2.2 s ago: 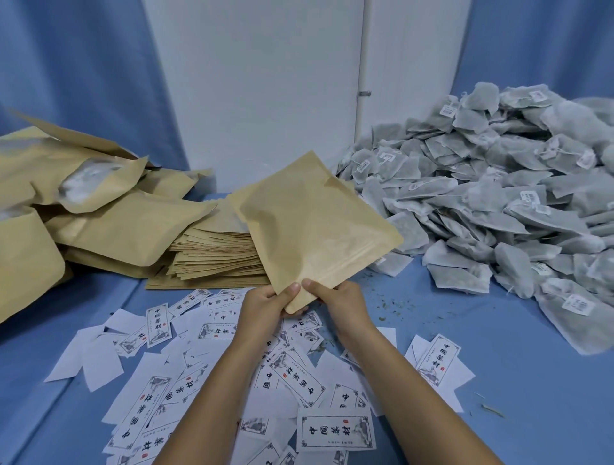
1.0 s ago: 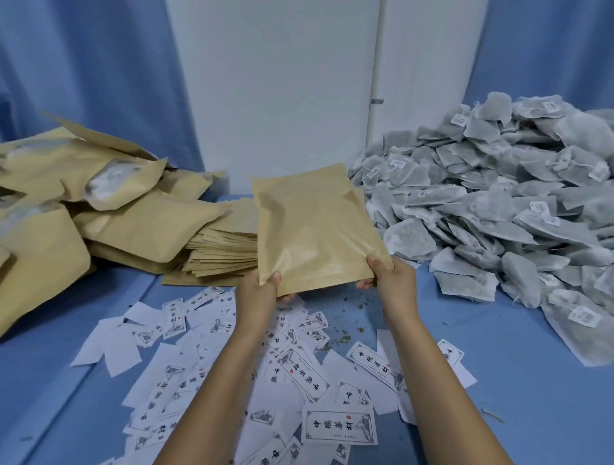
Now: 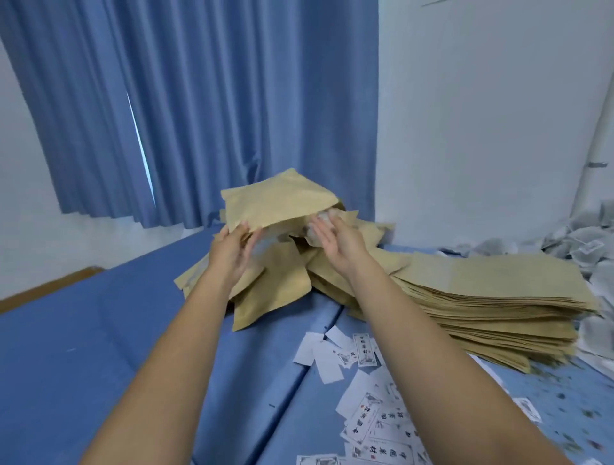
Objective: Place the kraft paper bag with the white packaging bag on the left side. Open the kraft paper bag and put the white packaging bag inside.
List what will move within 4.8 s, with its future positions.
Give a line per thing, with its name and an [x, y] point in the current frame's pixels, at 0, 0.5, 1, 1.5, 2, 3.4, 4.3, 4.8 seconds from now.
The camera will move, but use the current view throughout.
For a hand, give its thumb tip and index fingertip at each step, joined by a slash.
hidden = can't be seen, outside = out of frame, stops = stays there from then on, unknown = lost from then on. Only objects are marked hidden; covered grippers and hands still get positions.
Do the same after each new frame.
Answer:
kraft paper bag: [278, 199] [197, 248] [197, 248] [197, 248] hidden hidden hidden hidden
kraft paper bag: [489, 275] [489, 275] [472, 282] [465, 347] [461, 392] [477, 407] [512, 374] [517, 375]
left hand: [247, 224]/[250, 222] [344, 278]/[352, 288] [433, 302]/[432, 293] [450, 392]/[469, 381] outside/[597, 414] [607, 382]/[612, 389] outside outside
right hand: [329, 220]/[325, 219] [346, 278]/[333, 275] [472, 311]/[468, 309] [575, 366]/[579, 364] outside/[580, 379] [609, 397]/[610, 391] unknown

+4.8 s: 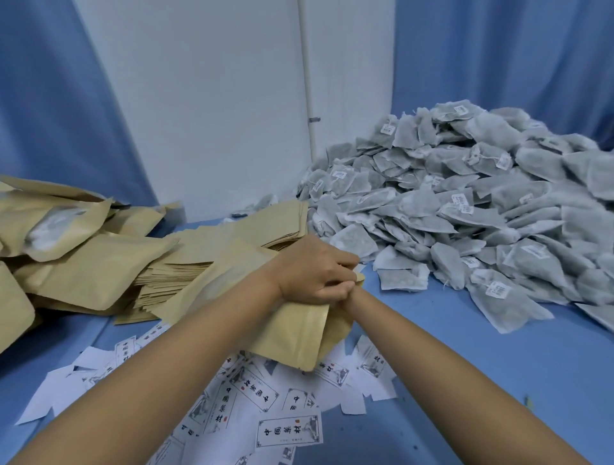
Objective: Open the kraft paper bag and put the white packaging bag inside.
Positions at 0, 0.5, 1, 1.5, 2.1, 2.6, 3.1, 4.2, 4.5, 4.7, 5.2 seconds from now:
kraft paper bag: [269, 309] [284, 322] [286, 318] [282, 314] [255, 313] [260, 312] [250, 315] [155, 330] [164, 332] [166, 334] [173, 331]
bunch of white sachets: [401, 269] [400, 270] [393, 241] [331, 267] hidden hidden hidden hidden hidden hidden hidden
bunch of white sachets: [353, 243] [353, 243] [353, 243] [353, 243] [353, 243] [333, 244] [309, 237] hidden hidden hidden hidden
printed paper label: hidden hidden hidden hidden hidden hidden hidden hidden [255, 257] [228, 237] hidden
left hand: [354, 275]/[334, 282] [345, 221]/[320, 238] [338, 229]/[313, 250] [320, 223]/[305, 251] [291, 213]/[274, 238] [296, 224]/[279, 244] [281, 209]/[272, 242] [185, 217]/[169, 248] [195, 219]/[177, 252] [199, 221]/[183, 252] [200, 217]/[190, 249]
right hand: [321, 285]/[309, 277] [376, 259]/[388, 248] [406, 249]/[399, 237] [336, 272]/[331, 284] [341, 231]/[330, 233] [345, 255]/[333, 253] [315, 249]/[307, 251] [235, 330]/[238, 326] [258, 275]/[258, 283] [233, 249]/[241, 265] [198, 265]/[183, 267]

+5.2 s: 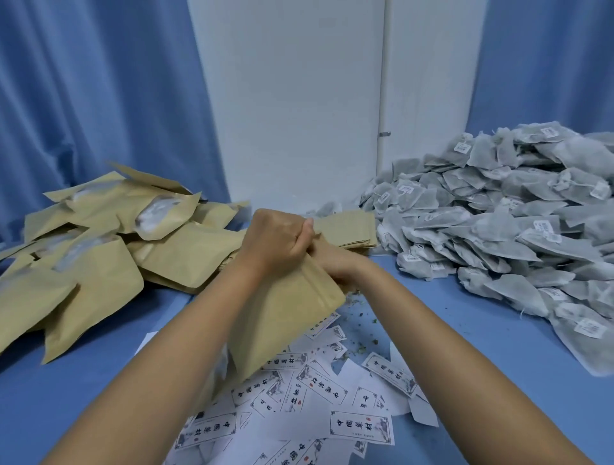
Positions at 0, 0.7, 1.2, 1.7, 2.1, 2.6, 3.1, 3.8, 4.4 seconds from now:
kraft paper bag: [273, 312] [268, 273] [331, 242] [306, 252] [307, 252] [310, 251] [312, 249] [315, 250] [312, 255]
left hand: [306, 215]/[291, 243] [358, 270]/[346, 275] [303, 270]/[293, 278] [295, 290]/[292, 290] [301, 298]/[297, 290] [303, 296]/[300, 286] [306, 294]/[300, 285] [308, 293]/[303, 283] [313, 302]/[313, 309]
right hand: [291, 258]/[278, 258] [322, 231]/[323, 242] [353, 257]/[350, 251] [361, 271]/[362, 277] [363, 271]/[367, 283] [353, 275]/[356, 281] [343, 279]/[349, 287] [329, 286]/[332, 289] [345, 277]/[345, 283]

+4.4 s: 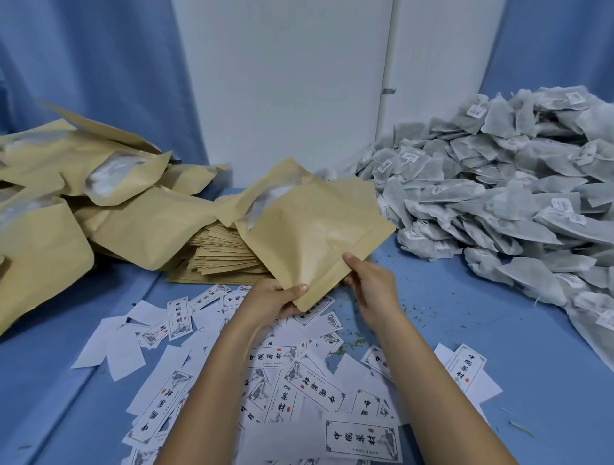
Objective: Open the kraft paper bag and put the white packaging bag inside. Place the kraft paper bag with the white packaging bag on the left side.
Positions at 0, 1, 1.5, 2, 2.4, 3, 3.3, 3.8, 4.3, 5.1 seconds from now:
kraft paper bag: [305, 230] [308, 223] [308, 226] [309, 228] [325, 224] [324, 221] [326, 209] [23, 210] outside outside
kraft paper bag: [353, 195] [353, 195] [353, 195] [353, 195] [353, 195] [353, 195] [353, 195] [353, 195] [353, 195] [288, 226]
left hand: [305, 287]/[305, 294] [307, 282]/[304, 283] [308, 281]/[307, 283] [311, 289]/[312, 290] [309, 277]/[308, 277] [278, 259]/[275, 262] [279, 255]/[283, 246] [88, 260]/[98, 243] outside [264, 279]/[272, 240]
right hand: [344, 258]/[343, 265] [326, 270]/[332, 280] [316, 278]/[319, 284] [322, 269]/[322, 270] [345, 256]/[345, 257] [375, 246]/[366, 242] [380, 246]/[380, 226] [230, 240]/[231, 216] [40, 276]/[50, 281] [287, 262]/[283, 260]

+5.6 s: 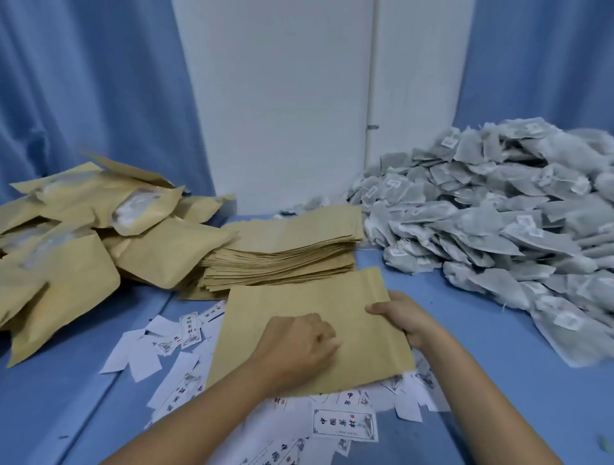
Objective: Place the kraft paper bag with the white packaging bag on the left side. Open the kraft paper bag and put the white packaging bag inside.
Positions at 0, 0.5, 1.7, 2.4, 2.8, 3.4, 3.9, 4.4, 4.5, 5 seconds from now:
kraft paper bag: [312, 331] [329, 337] [315, 338] [293, 341] [296, 342] [295, 342] [294, 340] [325, 339] [329, 336] [334, 304]
left hand: [341, 333]/[336, 330] [388, 288]/[372, 300] [372, 298]/[374, 281] [366, 316]/[342, 303] [371, 319]/[355, 314] [364, 315]/[354, 312] [352, 319]/[353, 295] [373, 299]/[375, 301] [369, 299]/[374, 303] [372, 271]/[379, 283]
right hand: [367, 308]/[360, 302] [379, 294]/[361, 302] [378, 308]/[371, 311] [372, 314]/[365, 308] [373, 312]/[361, 302] [360, 316]/[358, 303] [364, 325]/[357, 311] [381, 312]/[369, 308] [379, 311]/[371, 309] [374, 286]/[375, 296]

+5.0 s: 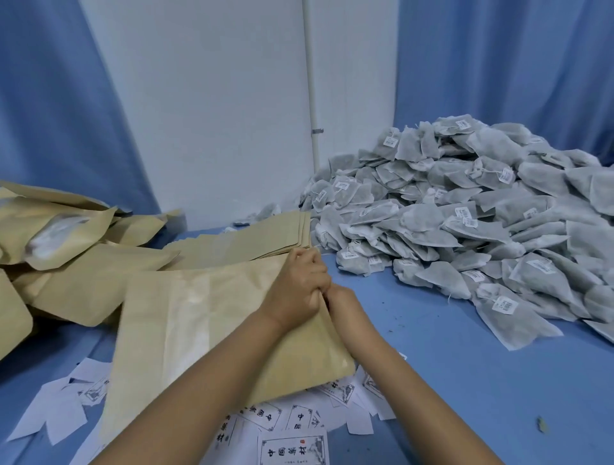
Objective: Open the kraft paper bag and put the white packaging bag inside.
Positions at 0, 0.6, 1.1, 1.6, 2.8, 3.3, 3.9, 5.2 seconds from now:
kraft paper bag: [230, 340] [287, 329] [329, 332] [334, 322] [354, 336] [356, 332] [343, 336] [294, 345]
bunch of white sachets: hidden hidden [415, 269] [417, 244] hidden hidden hidden hidden
bunch of white sachets: [509, 315] [509, 315] [509, 315] [509, 315] [509, 315] [509, 307] [450, 300] hidden
left hand: [310, 282]/[318, 294] [324, 277]/[329, 286] [373, 274]/[374, 278] [375, 262]/[375, 270] [392, 260]/[389, 272] [393, 263]/[395, 271] [373, 264]/[376, 270] [325, 267]/[327, 277]
right hand: [319, 296]/[319, 307] [318, 299]/[319, 303] [402, 277]/[421, 261] [423, 243]/[409, 238] [391, 291]/[395, 300] [451, 290]/[475, 265] [413, 290]/[425, 282] [323, 277]/[319, 267]

